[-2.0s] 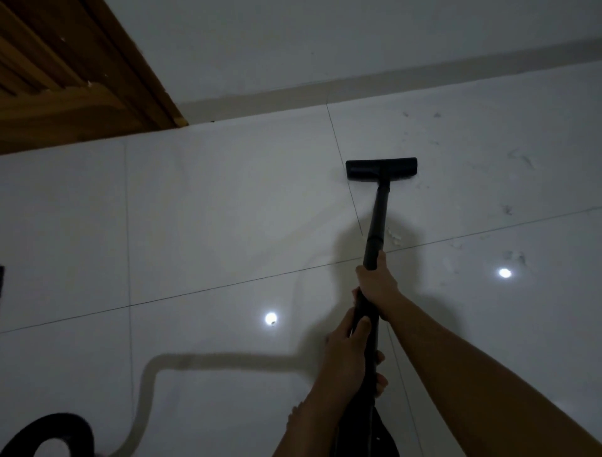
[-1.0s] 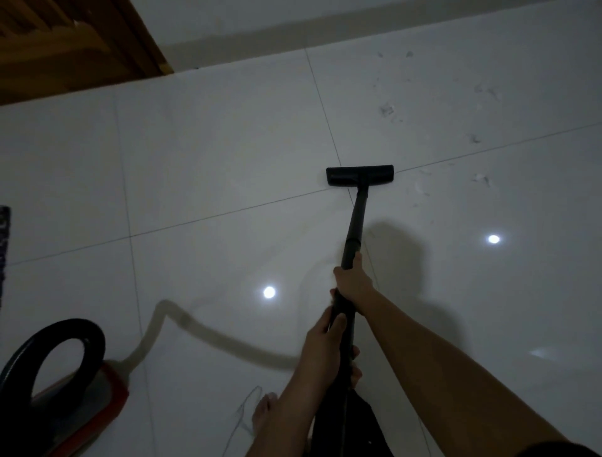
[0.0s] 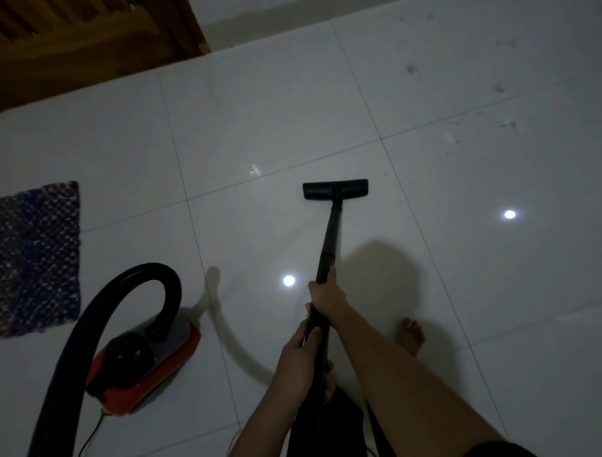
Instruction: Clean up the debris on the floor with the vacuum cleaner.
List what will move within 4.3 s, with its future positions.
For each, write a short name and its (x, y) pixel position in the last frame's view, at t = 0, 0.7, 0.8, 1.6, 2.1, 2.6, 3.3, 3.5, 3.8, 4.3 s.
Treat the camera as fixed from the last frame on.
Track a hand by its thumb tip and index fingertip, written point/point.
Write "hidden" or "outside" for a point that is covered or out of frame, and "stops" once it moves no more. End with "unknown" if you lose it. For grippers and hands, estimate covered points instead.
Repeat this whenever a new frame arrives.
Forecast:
black extension tube with floor nozzle: (325, 271) (444, 248) (453, 235) (478, 184) (437, 287) (406, 278) (450, 258) (465, 289) (503, 313) (541, 240)
black flexible vacuum hose: (89, 325) (198, 254) (220, 245) (276, 223) (179, 281) (157, 296) (213, 271) (213, 283) (234, 287) hidden
left hand: (317, 324)/(324, 307) (449, 291)/(448, 279) (459, 274)/(463, 263) (483, 212)/(485, 215) (432, 340)/(433, 323) (407, 328)/(409, 316) (455, 306)/(461, 297) (474, 342)/(475, 328) (508, 367)/(501, 353) (550, 274)/(542, 266)
right hand: (312, 284)/(333, 263) (424, 259)/(442, 245) (433, 244)/(451, 232) (458, 195)/(467, 184) (412, 296)/(434, 282) (387, 284)/(408, 268) (427, 269)/(443, 252) (440, 296)/(456, 279) (479, 317)/(494, 302) (515, 248)/(531, 239)

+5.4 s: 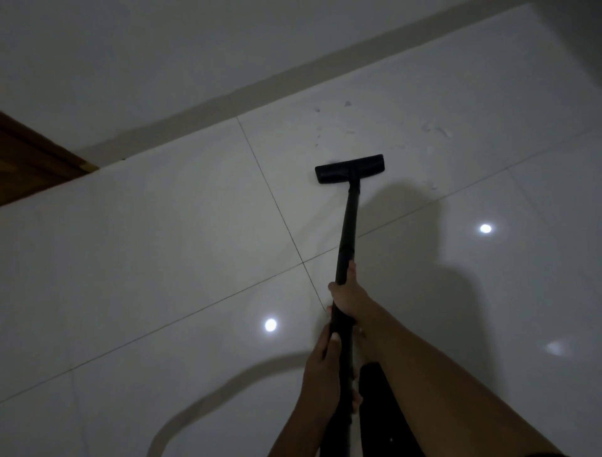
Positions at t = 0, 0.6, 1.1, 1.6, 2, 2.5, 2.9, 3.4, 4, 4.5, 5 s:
black extension tube with floor nozzle: (343, 269) (346, 173) (358, 136) (367, 117) (396, 120) (430, 136) (448, 156) (451, 187) (404, 207) (397, 164) (397, 191)
black flexible vacuum hose: hidden hidden hidden hidden hidden hidden hidden hidden (166, 366) (183, 331) (167, 354)
left hand: (340, 333)/(346, 317) (352, 210)/(353, 204) (370, 162)/(368, 160) (378, 142)/(375, 140) (405, 142)/(406, 142) (440, 161)/(437, 161) (458, 186)/(457, 183) (456, 224)/(458, 218) (409, 249)/(412, 237) (398, 193)/(401, 191) (400, 225)/(403, 219)
right hand: (331, 284)/(351, 259) (337, 189)/(350, 170) (350, 152)/(360, 135) (358, 134)/(369, 118) (383, 137)/(396, 121) (415, 152)/(429, 137) (433, 170)/(449, 156) (431, 201)/(448, 187) (388, 219)/(407, 202) (383, 177)/(403, 163) (384, 205)/(395, 189)

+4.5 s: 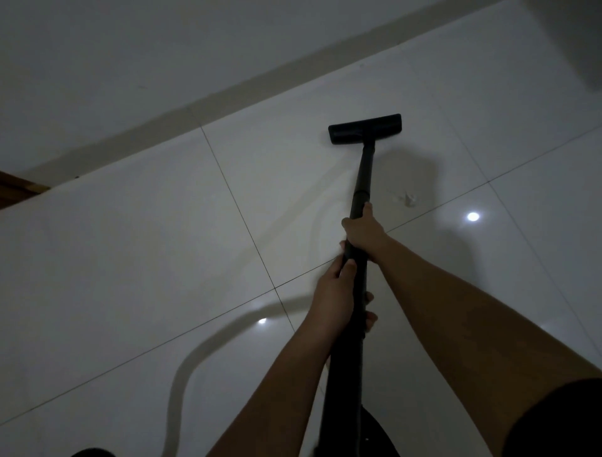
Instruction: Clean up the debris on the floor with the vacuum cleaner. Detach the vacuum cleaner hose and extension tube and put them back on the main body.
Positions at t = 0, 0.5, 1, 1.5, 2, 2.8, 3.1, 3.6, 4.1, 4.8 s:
black extension tube with floor nozzle: (357, 213) (356, 247) (391, 315) (433, 353) (393, 334) (180, 367) (117, 384) (74, 389) (47, 326) outside
black flexible vacuum hose: (92, 452) outside outside outside outside outside outside outside outside outside
left hand: (352, 260)/(359, 250) (352, 304)/(359, 288) (388, 391)/(399, 373) (421, 435)/(426, 407) (374, 394)/(372, 363) (145, 402)/(147, 379) (61, 428)/(65, 406) (20, 411)/(12, 379) outside outside
right hand: (345, 222)/(369, 201) (344, 257)/(359, 233) (372, 315)/(399, 288) (406, 349)/(431, 327) (372, 327)/(399, 315) (186, 334)/(202, 326) (147, 356)/(189, 321) (114, 373)/(100, 342) (91, 321)/(76, 299) (38, 307)/(28, 281)

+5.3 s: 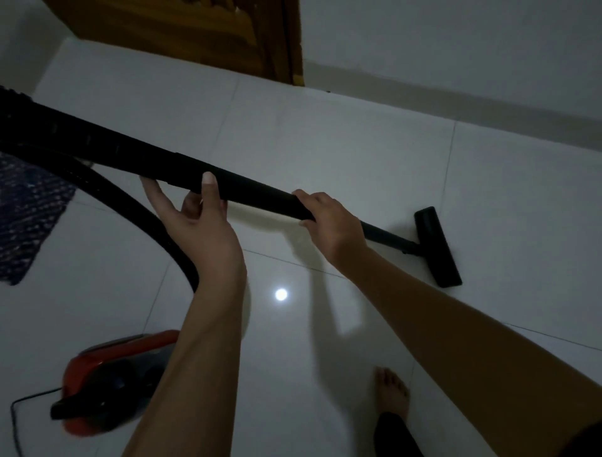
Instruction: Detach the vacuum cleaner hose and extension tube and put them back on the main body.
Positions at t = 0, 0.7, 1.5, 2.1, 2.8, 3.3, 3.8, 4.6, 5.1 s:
black extension tube with floor nozzle: (262, 196) (16, 359) (66, 340) (89, 367) (67, 361) (54, 361) (59, 349) (55, 342) (51, 357)
black flexible vacuum hose: (108, 193) outside (28, 337) outside outside outside outside outside outside
left hand: (215, 177)/(155, 167) outside outside (56, 371)/outside (36, 365)/outside (20, 370)/outside outside (70, 409)/(63, 401) (70, 419)/(67, 410)
right hand: (304, 213)/(297, 183) (78, 358)/(80, 324) (92, 316)/(83, 296) (116, 295)/(102, 269) (75, 371)/(58, 327) (59, 367)/(42, 323) (64, 361)/(44, 322) (64, 355)/(47, 313) (54, 373)/(38, 330)

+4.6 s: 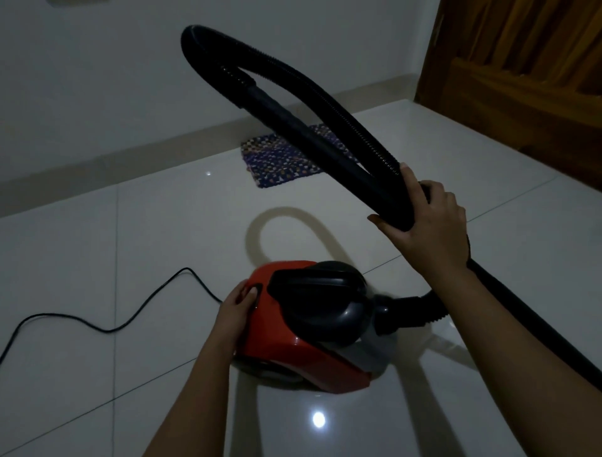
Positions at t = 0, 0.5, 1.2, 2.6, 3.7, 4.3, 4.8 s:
black extension tube with floor nozzle: (376, 198) (373, 203) (377, 204) outside outside outside (295, 0)
black flexible vacuum hose: (320, 102) (308, 80) (315, 88) outside outside outside outside
red and black vacuum cleaner body: (310, 325) (310, 325) (315, 331) (220, 13) (269, 88) (272, 107) (276, 111)
left hand: (257, 288)/(249, 278) (257, 295)/(252, 287) (336, 296)/(343, 265) outside (267, 71)/(265, 66) (273, 87)/(274, 80) (282, 87)/(280, 81)
right hand: (373, 214)/(404, 166) (366, 217)/(396, 168) (367, 218)/(396, 170) outside outside (288, 15)/outside (290, 12)/outside

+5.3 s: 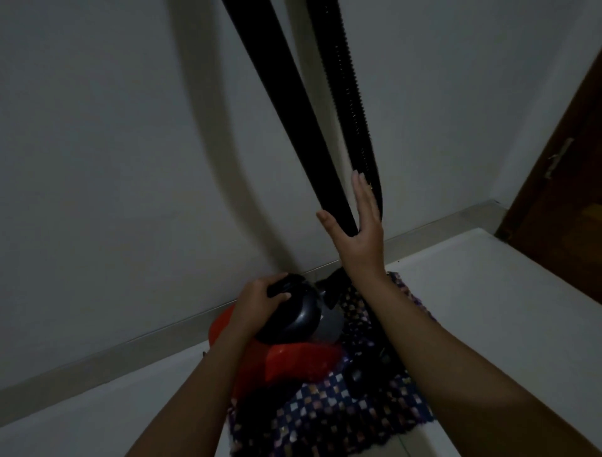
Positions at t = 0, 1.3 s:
black extension tube with floor nozzle: (327, 188) (316, 201)
black flexible vacuum hose: (344, 90) (352, 103)
right hand: (319, 210)/(353, 172) (311, 232)/(328, 193)

